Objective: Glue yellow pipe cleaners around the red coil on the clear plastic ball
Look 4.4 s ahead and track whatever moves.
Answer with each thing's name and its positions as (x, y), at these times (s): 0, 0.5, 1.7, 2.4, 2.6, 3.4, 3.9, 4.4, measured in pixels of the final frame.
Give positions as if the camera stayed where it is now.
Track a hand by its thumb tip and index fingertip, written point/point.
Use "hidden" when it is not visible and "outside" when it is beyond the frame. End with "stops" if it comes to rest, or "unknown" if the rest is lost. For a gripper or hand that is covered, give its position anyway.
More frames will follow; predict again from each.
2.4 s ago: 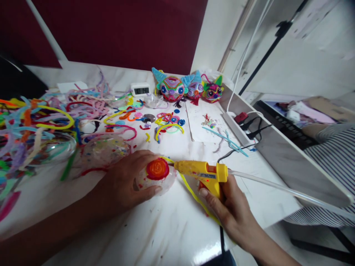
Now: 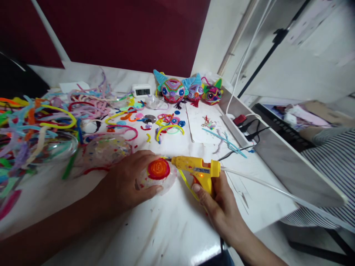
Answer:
yellow hot glue gun: (200, 169) (205, 177) (203, 175) (205, 176) (216, 160) (204, 161) stops
yellow pipe cleaner: (189, 187) (189, 187) (189, 187) (189, 187) (189, 187) (177, 174) (171, 183) (171, 181)
right hand: (194, 182)/(197, 174) (199, 189)/(203, 183) (198, 187)/(202, 182) (201, 188)/(204, 183) (208, 169)/(214, 163) (180, 181)/(171, 169) (169, 189)/(164, 177) (164, 190)/(165, 178)

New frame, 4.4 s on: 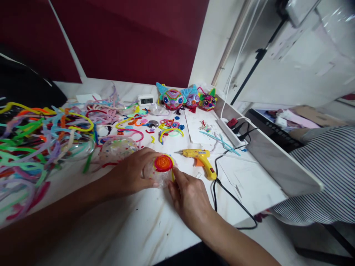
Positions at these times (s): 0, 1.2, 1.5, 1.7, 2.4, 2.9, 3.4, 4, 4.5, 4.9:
yellow hot glue gun: (202, 157) (202, 157) (202, 157) (202, 157) (202, 157) (201, 156) (202, 154) (208, 163) (201, 168) (198, 167)
yellow pipe cleaner: (173, 174) (201, 198) (202, 198) (203, 199) (179, 166) (173, 159) stops
left hand: (156, 181)/(164, 161) (162, 181)/(166, 156) (159, 180)/(167, 156) (163, 178)/(168, 155) (161, 178)/(166, 161) (162, 178)/(165, 161) stops
right hand: (168, 183)/(168, 174) (176, 170)/(166, 161) (175, 172)/(166, 160) (175, 172)/(168, 160) (177, 171)/(170, 168) (206, 168)/(205, 163) (206, 164)/(207, 167) (203, 178)/(206, 169) (198, 182)/(198, 177) (195, 181)/(196, 176)

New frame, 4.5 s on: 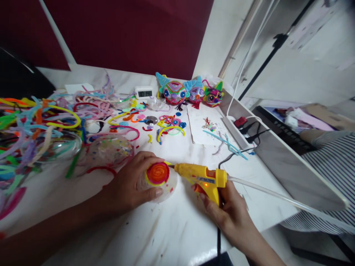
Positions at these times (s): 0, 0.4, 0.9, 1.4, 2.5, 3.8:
yellow hot glue gun: (205, 180) (202, 178) (207, 188) (204, 183) (209, 193) (209, 195)
right hand: (200, 192)/(200, 186) (196, 192)/(198, 185) (201, 201)/(201, 195) (198, 196)/(201, 194) (202, 205)/(202, 201) (201, 209)/(203, 200)

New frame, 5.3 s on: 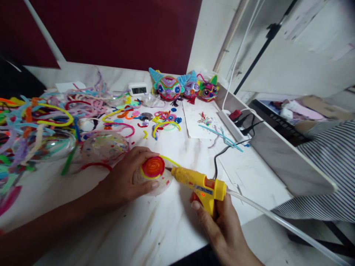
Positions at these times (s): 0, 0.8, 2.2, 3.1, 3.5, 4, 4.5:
yellow hot glue gun: (203, 187) (203, 186) (202, 184) (200, 153) (196, 153) stops
yellow pipe cleaner: (172, 162) (172, 162) (172, 162) (172, 162) (178, 165) (176, 177) (166, 179)
right hand: (194, 200)/(194, 194) (194, 197)/(195, 192) (194, 195)/(194, 191) (195, 157)/(201, 157) (182, 168)/(175, 160) (174, 176)/(166, 169) (168, 183)/(159, 176)

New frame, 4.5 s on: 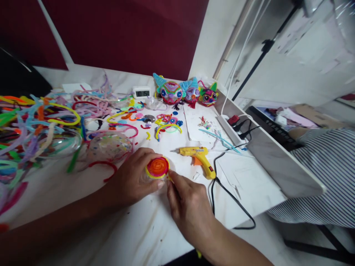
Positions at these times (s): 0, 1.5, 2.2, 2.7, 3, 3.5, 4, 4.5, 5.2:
clear plastic ball with red coil: (157, 174) (160, 174) (161, 175) (161, 176) (161, 177) stops
yellow pipe cleaner: (169, 178) (193, 191) (194, 196) (192, 193) (177, 165) (177, 167) (176, 170) (179, 170) (181, 165)
left hand: (157, 178)/(162, 161) (154, 188)/(157, 158) (159, 190)/(161, 159) (163, 191)/(165, 156) (163, 192)/(164, 159) (163, 192)/(162, 160) (167, 192)/(162, 159) (164, 196)/(162, 153) (165, 197)/(165, 164)
right hand: (171, 182)/(162, 176) (172, 172)/(166, 169) (174, 173)/(164, 166) (176, 169)/(167, 163) (176, 171)/(168, 166) (175, 172)/(166, 167) (174, 175)/(164, 172) (174, 176)/(165, 168) (176, 170)/(169, 163)

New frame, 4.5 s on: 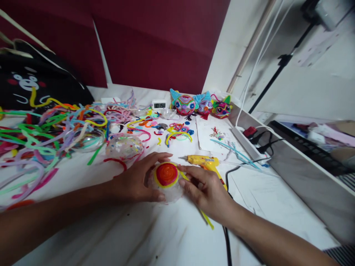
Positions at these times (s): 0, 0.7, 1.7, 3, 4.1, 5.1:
yellow hot glue gun: (207, 163) (207, 163) (213, 154) (211, 160) (207, 163) (207, 162)
clear plastic ball with red coil: (166, 183) (167, 184) (168, 183) (167, 174) stops
yellow pipe cleaner: (185, 177) (188, 172) (174, 154) stops
left hand: (166, 202)/(171, 158) (168, 203)/(172, 169) (168, 201)/(175, 167) (169, 184)/(169, 158) stops
right hand: (179, 182)/(171, 172) (182, 176)/(176, 169) (215, 169)/(224, 168) (201, 170)/(205, 167) (200, 172)/(202, 169) (198, 168)/(201, 166)

